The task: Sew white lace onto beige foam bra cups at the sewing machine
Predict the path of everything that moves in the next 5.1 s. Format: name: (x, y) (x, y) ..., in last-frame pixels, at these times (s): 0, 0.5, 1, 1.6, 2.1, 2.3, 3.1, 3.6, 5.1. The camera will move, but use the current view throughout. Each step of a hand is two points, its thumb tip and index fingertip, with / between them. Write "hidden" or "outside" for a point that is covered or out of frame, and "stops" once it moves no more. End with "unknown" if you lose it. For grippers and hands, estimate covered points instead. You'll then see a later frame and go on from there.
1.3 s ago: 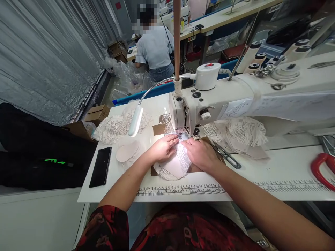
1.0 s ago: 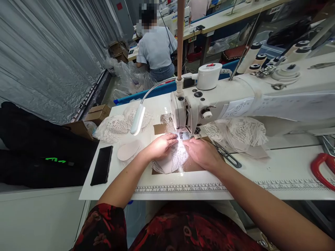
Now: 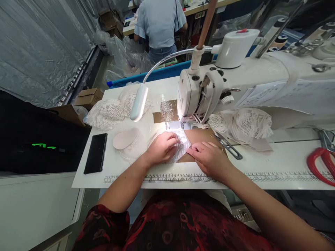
beige foam bra cup with white lace: (169, 145) (168, 144) (167, 144) (167, 144) (167, 143) (167, 142) (164, 129) (164, 126) (171, 150)
left hand: (177, 147)/(181, 144) (177, 152)/(186, 148) (176, 151)/(184, 147) (176, 152)/(185, 147) (175, 150)/(182, 143) (175, 148)/(183, 140) (175, 136)/(181, 131) (175, 133)/(182, 128) (181, 140)/(183, 131)
right hand: (194, 155)/(187, 153) (196, 156)/(187, 152) (195, 155)/(186, 152) (197, 150)/(188, 148) (197, 151)/(188, 148) (195, 150)/(188, 148) (192, 139)/(185, 136) (191, 135)/(182, 129) (186, 139)/(183, 138)

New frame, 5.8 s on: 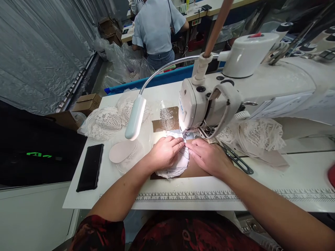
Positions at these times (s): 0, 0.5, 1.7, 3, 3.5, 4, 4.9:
beige foam bra cup with white lace: (172, 158) (171, 152) (169, 140) stops
left hand: (179, 152)/(185, 143) (177, 150)/(185, 142) (181, 150)/(184, 143) (180, 153)/(186, 147) (181, 153)/(184, 146) (180, 154)/(182, 151) (182, 149)/(186, 144)

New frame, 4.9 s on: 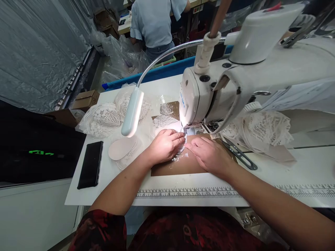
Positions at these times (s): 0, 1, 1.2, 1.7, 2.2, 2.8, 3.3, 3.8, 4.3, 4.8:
beige foam bra cup with white lace: (169, 135) (169, 133) (169, 132) (166, 126) (162, 123) (160, 125) stops
beige foam bra cup with white lace: (122, 149) (122, 149) (122, 149) (122, 149) (122, 149) (119, 156) (186, 174) (183, 159) (184, 172) (182, 163)
left hand: (182, 145)/(187, 140) (184, 149)/(186, 146) (183, 147)/(187, 144) (177, 139)/(181, 133) (169, 131)/(172, 125) (130, 154)/(124, 145) (179, 190)/(187, 185) (189, 174)/(188, 155) (178, 164)/(173, 168) (180, 144)/(181, 146)
right hand: (195, 149)/(187, 147) (195, 145)/(185, 141) (195, 145)/(186, 141) (196, 144)/(185, 139) (193, 143)/(184, 139) (193, 144)/(184, 139) (193, 145)/(185, 139) (195, 148)/(189, 149) (197, 146)/(192, 149) (192, 155)/(192, 159)

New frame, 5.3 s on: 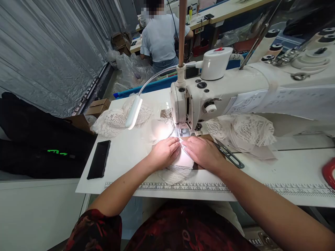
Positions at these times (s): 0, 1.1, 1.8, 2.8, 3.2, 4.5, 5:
beige foam bra cup with white lace: (177, 164) (173, 155) (173, 155) (171, 153) (171, 153) (169, 149) (170, 148)
right hand: (185, 147)/(184, 147) (189, 140)/(185, 141) (191, 143)/(183, 144) (190, 142)/(182, 142) (189, 143)/(183, 144) (187, 145)/(183, 145) (189, 141)/(184, 140)

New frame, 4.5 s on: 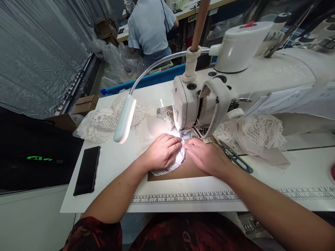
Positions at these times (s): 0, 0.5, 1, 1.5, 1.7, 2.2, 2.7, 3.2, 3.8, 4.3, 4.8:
beige foam bra cup with white lace: (169, 153) (169, 152) (169, 151) (169, 148) (168, 147) (167, 143) (167, 143) (167, 144) (167, 142) stops
left hand: (176, 152)/(185, 145) (176, 154)/(186, 146) (176, 152)/(184, 143) (175, 149)/(184, 142) (176, 147)/(183, 141) (176, 145)/(180, 136) (178, 157)/(177, 146) (173, 148)/(170, 150) (175, 154)/(181, 144) (174, 151)/(179, 142) (169, 152)/(179, 151)
right hand: (190, 149)/(185, 149) (192, 145)/(185, 143) (191, 146)/(184, 143) (191, 146)/(184, 145) (192, 147)/(184, 146) (191, 146)/(181, 141) (192, 145)/(183, 143) (192, 148)/(182, 145) (195, 150)/(183, 147) (194, 147)/(183, 143) (194, 155)/(182, 154)

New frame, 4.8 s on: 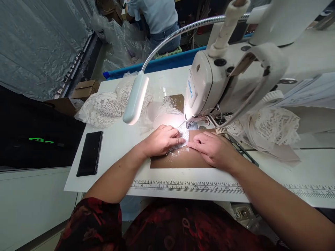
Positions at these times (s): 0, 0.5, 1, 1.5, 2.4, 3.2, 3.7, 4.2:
beige foam bra cup with white lace: (171, 130) (171, 130) (171, 130) (171, 129) (168, 124) (171, 137) (173, 139) (173, 136)
left hand: (173, 142)/(185, 141) (176, 144)/(185, 144) (176, 144)/(186, 143) (181, 141)/(187, 134) (178, 135)/(186, 130) (181, 142)/(177, 131) (186, 144)/(188, 137) (185, 141)/(189, 133)
right hand: (200, 147)/(187, 145) (198, 147)/(187, 146) (197, 147)/(187, 146) (196, 147)/(188, 147) (200, 137)/(189, 131) (202, 137)/(191, 133) (198, 145)/(189, 143) (197, 143)/(190, 140)

